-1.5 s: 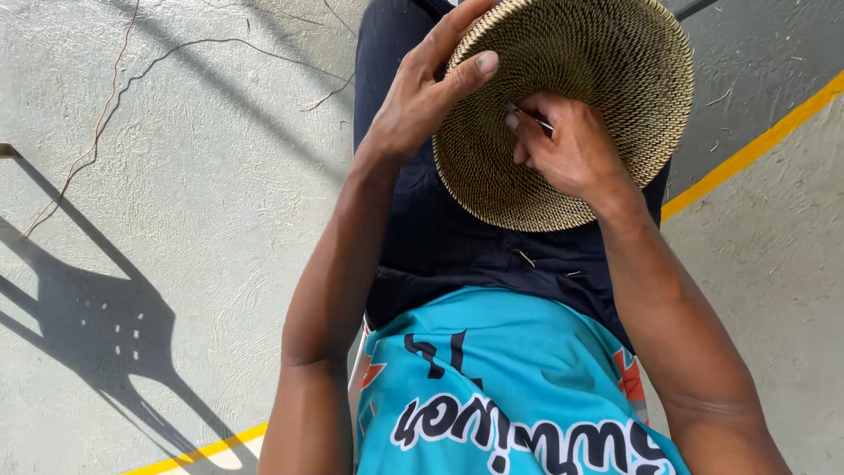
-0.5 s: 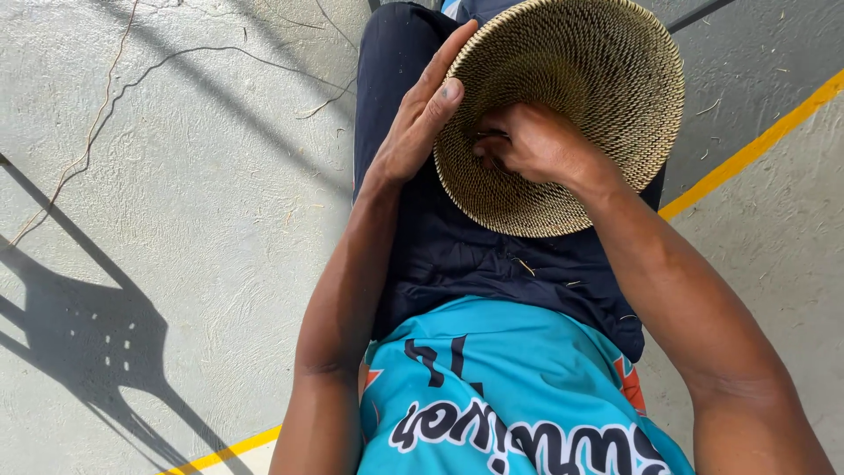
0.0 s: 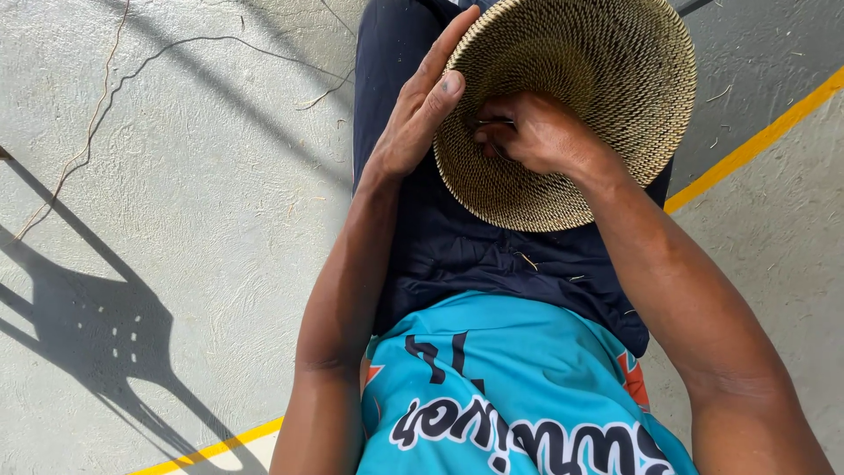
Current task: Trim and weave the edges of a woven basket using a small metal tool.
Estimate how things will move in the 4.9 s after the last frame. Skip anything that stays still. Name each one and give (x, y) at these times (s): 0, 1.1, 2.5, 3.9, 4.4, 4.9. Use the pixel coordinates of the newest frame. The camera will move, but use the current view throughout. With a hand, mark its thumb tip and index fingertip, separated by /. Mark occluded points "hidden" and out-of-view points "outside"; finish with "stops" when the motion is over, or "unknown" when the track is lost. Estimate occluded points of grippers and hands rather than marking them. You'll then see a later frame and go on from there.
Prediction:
small metal nippers: (494, 124) (513, 133) (515, 108) (498, 118) (500, 113) (588, 134)
right hand: (481, 133)/(478, 132) (497, 138)/(498, 136) (499, 89)/(496, 99) (493, 93)/(486, 103) (490, 88)/(485, 101) (596, 121)/(579, 137)

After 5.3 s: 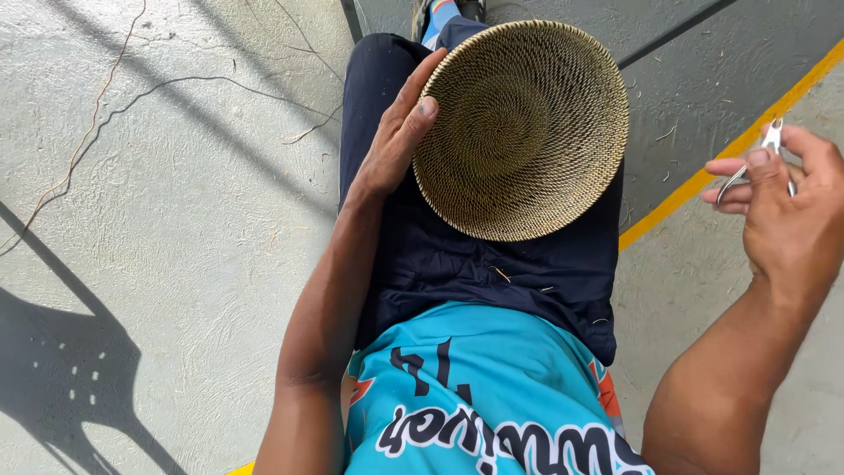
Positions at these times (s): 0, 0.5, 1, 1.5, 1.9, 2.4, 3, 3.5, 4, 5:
woven basket: (521, 131) (541, 142) (560, 139) (544, 132) (553, 135) (533, 146) (538, 142) (544, 150) (539, 152) (549, 145)
small metal nippers: (760, 161) (735, 182) (576, 178) (526, 152) (532, 155) (657, 159) (553, 144) (580, 160) (656, 152) (655, 172)
left hand: (433, 105)/(441, 54) (466, 97)/(472, 43) (565, 89)/(560, 19) (506, 77)/(506, 24) (476, 136)/(468, 70) (464, 132)/(458, 71) (477, 132)/(465, 74) (481, 128)/(468, 72) (483, 133)/(460, 78) (503, 155)/(480, 81)
right hand: (763, 151)/(768, 138) (731, 172)/(748, 137) (565, 180)/(563, 138) (512, 155)/(515, 144) (521, 156)/(521, 142) (657, 153)/(647, 152) (540, 135)/(538, 142) (569, 152)/(565, 157) (647, 142)/(635, 149) (644, 166)/(637, 166)

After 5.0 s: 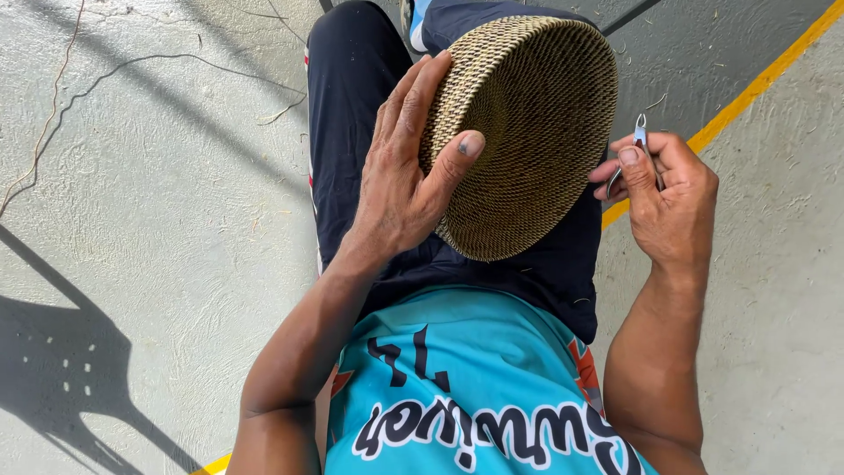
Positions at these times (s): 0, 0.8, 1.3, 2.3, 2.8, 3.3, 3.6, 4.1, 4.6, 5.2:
woven basket: (517, 135) (585, 95) (591, 99) (540, 113) (511, 129) (510, 119) (497, 129) (480, 107) (525, 115) (522, 124)
small metal nippers: (637, 153) hidden hidden (646, 183) (565, 226) (565, 224) (567, 229) (663, 199) (557, 224) (661, 196)
left hand: (468, 149)/(441, 70) (642, 118)/(608, 24) (644, 124)/(612, 26) (487, 123)/(470, 29) (415, 112)/(414, 53) (447, 108)/(423, 40) (528, 254)/(524, 219) (526, 223)/(527, 193) (520, 187)/(516, 192) (517, 242)/(519, 207)
right hand: (624, 147)/(618, 147) (583, 171)/(582, 173) (570, 173)/(580, 172) (631, 176)/(620, 187) (547, 232)/(555, 205) (550, 229)/(558, 205) (550, 232)/(557, 207) (686, 188)/(653, 194) (556, 219)/(538, 222) (663, 193)/(641, 192)

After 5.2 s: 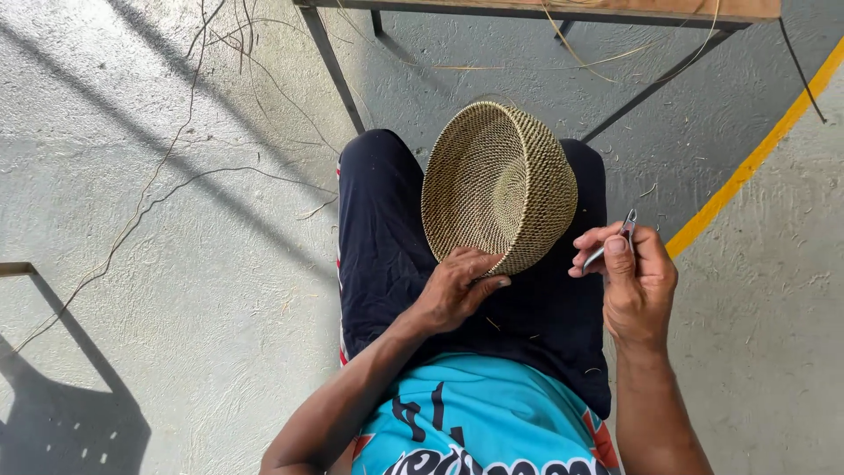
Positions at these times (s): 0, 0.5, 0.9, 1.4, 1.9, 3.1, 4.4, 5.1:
woven basket: (498, 187) (495, 213) (488, 205) (502, 202) (519, 226) (507, 229) stops
small metal nippers: (617, 240) (607, 249) (586, 261) (586, 280) (619, 220) (535, 289) (546, 282) (563, 287)
left hand: (504, 288)/(503, 257) (510, 320)/(518, 282) (539, 302)/(527, 248) (519, 285)/(527, 255) (512, 299)/(523, 273) (469, 266)/(478, 258) (472, 274)/(481, 262) (479, 285)/(484, 276)
right hand: (616, 237)/(601, 238) (606, 248)/(597, 244) (579, 264)/(574, 257) (592, 277)/(580, 273) (646, 203)/(626, 203) (544, 279)/(521, 293) (551, 267)/(528, 283) (564, 277)/(547, 287)

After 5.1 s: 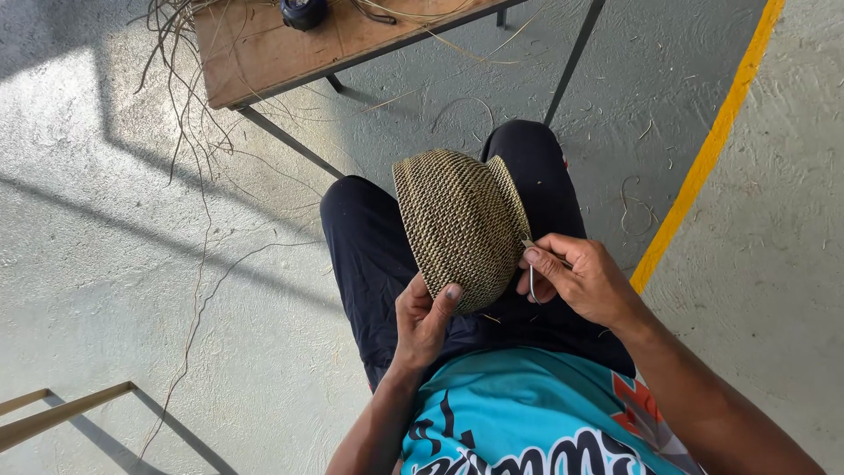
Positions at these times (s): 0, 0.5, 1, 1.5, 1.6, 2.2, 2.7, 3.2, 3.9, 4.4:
small metal nippers: (537, 264) (550, 260) (520, 272) (488, 281) (490, 279) (498, 289) (492, 294) (486, 297) (494, 296) (527, 255)
left hand: (453, 288)/(461, 277) (449, 285)/(456, 267) (449, 290)/(458, 281) (456, 290)/(465, 277) (458, 290)/(468, 276) (466, 292)/(474, 289) (440, 267)/(456, 280) (455, 283)/(471, 272) (470, 299)/(474, 297) (484, 314)/(480, 307)
right hand: (531, 254)/(524, 269) (540, 254)/(538, 274) (522, 262)/(510, 272) (485, 278)/(480, 283) (487, 274)/(481, 284) (497, 277)/(492, 296) (487, 295)/(486, 299) (480, 293)/(480, 302) (484, 286)/(486, 302) (519, 251)/(514, 266)

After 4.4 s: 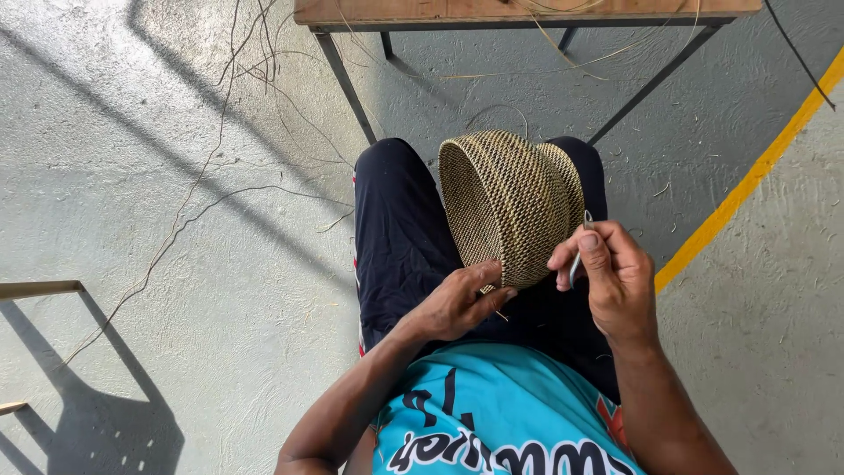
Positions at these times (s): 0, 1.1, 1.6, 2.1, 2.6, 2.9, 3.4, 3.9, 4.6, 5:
small metal nippers: (582, 245) (523, 276) (551, 266) (532, 278) (546, 272) (546, 273) (544, 274) (542, 277) (537, 289) (538, 287)
left hand: (508, 297)/(502, 291) (488, 257)/(500, 248) (492, 269)/(501, 264) (498, 277)/(507, 271) (496, 271)/(502, 261) (500, 279)/(509, 269) (499, 272)/(504, 257) (499, 272)/(509, 268) (513, 275)/(521, 263) (514, 277)/(520, 267)
right hand: (578, 239)/(562, 254) (525, 270)/(512, 275) (558, 254)/(541, 268) (531, 270)/(519, 282) (552, 262)/(535, 272) (549, 261)/(533, 273) (548, 265)/(532, 276) (546, 270)/(531, 279) (544, 281)/(527, 287) (547, 278)/(527, 287)

